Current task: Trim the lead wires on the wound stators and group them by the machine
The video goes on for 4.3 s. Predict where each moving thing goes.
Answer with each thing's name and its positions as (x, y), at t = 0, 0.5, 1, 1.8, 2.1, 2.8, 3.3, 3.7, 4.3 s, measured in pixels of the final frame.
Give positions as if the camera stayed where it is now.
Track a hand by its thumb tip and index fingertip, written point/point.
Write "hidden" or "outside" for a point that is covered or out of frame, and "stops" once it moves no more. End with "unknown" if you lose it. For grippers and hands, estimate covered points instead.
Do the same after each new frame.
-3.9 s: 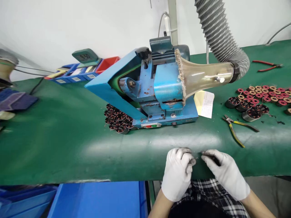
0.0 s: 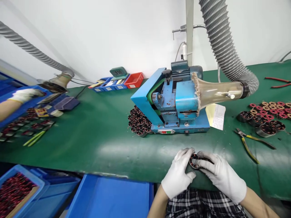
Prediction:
left hand: (189, 174)/(193, 150) (194, 169)/(198, 151) (194, 166)/(199, 151) (202, 170)/(197, 153) (198, 167)/(197, 153) (202, 173)/(197, 155) (201, 173)/(197, 156) (201, 172)/(197, 157) (210, 184)/(201, 147)
right hand: (202, 167)/(194, 164) (200, 153)/(201, 154) (203, 169)/(192, 168) (206, 159)/(207, 154) (198, 164)/(194, 157) (199, 156)/(196, 152) (196, 155)/(197, 160) (208, 151)/(208, 156) (208, 174)/(201, 155)

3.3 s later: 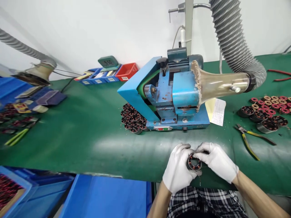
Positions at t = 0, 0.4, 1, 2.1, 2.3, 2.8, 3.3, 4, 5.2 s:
left hand: (200, 171)/(197, 154) (200, 171)/(196, 155) (210, 184)/(202, 146) (205, 186)/(201, 148) (201, 170)/(204, 159) (198, 166)/(203, 168) (201, 165)/(204, 168) (203, 166)/(208, 169) (204, 172)/(203, 161)
right hand: (196, 154)/(197, 159) (209, 149)/(208, 154) (208, 174)/(201, 154) (201, 166)/(198, 165) (203, 161)/(203, 169) (213, 147)/(214, 155) (208, 162)/(204, 167) (217, 161)/(214, 159) (212, 159)/(206, 162)

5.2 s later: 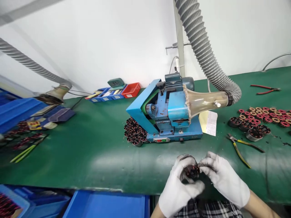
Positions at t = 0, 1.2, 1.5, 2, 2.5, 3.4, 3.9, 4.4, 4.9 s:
wound stator with copper coils: (191, 172) (185, 180) (189, 175) (186, 174) (186, 174) (185, 174) (185, 174) (190, 173) (189, 173)
left hand: (197, 178)/(195, 168) (197, 192)/(191, 168) (189, 180)/(190, 168) (192, 184)/(189, 168) (191, 182)/(188, 163) (191, 178)/(186, 167) (200, 197)/(185, 156) (190, 179)/(191, 163) (191, 175)/(194, 172)
right hand: (202, 165)/(198, 169) (198, 168)/(194, 175) (194, 166)/(195, 174) (201, 162)/(200, 169) (191, 169)/(190, 170) (201, 172)/(200, 173) (201, 184)/(189, 174) (200, 174)/(193, 169) (200, 159)/(203, 167)

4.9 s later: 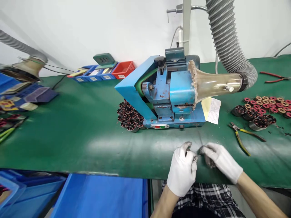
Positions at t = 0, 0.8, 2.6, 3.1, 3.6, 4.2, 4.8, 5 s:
wound stator with copper coils: (189, 160) (188, 159) (192, 171) (191, 167) (187, 173) (184, 161) (183, 160) (183, 164)
left hand: (191, 162)/(195, 159) (193, 168)/(190, 149) (195, 182)/(198, 160) (192, 177)/(193, 156) (194, 181)/(197, 173) (189, 169)/(188, 154) (191, 169)/(185, 150) (190, 172)/(186, 153)

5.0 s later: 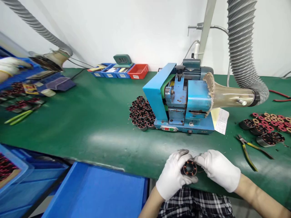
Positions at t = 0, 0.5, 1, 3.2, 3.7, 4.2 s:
wound stator with copper coils: (189, 168) (191, 176) (189, 169) (197, 175) stops
yellow-handled cutting pliers: (250, 148) (250, 148) (250, 148) hidden (214, 183) (214, 181)
left hand: (195, 178)/(193, 158) (192, 179)/(193, 160) (190, 174)/(193, 162) (201, 178)/(201, 175) stops
right hand: (201, 161)/(198, 165) (198, 166)/(205, 179) (194, 164)/(198, 173) unknown

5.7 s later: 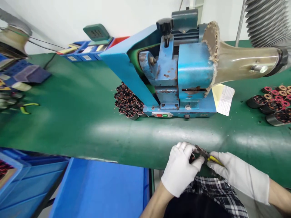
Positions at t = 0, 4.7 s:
wound stator with copper coils: (193, 158) (168, 147)
yellow-handled cutting pliers: (210, 158) outside
left hand: (200, 158)/(198, 155) (172, 147)/(169, 137)
right hand: (208, 163)/(209, 169) (190, 153)/(182, 137)

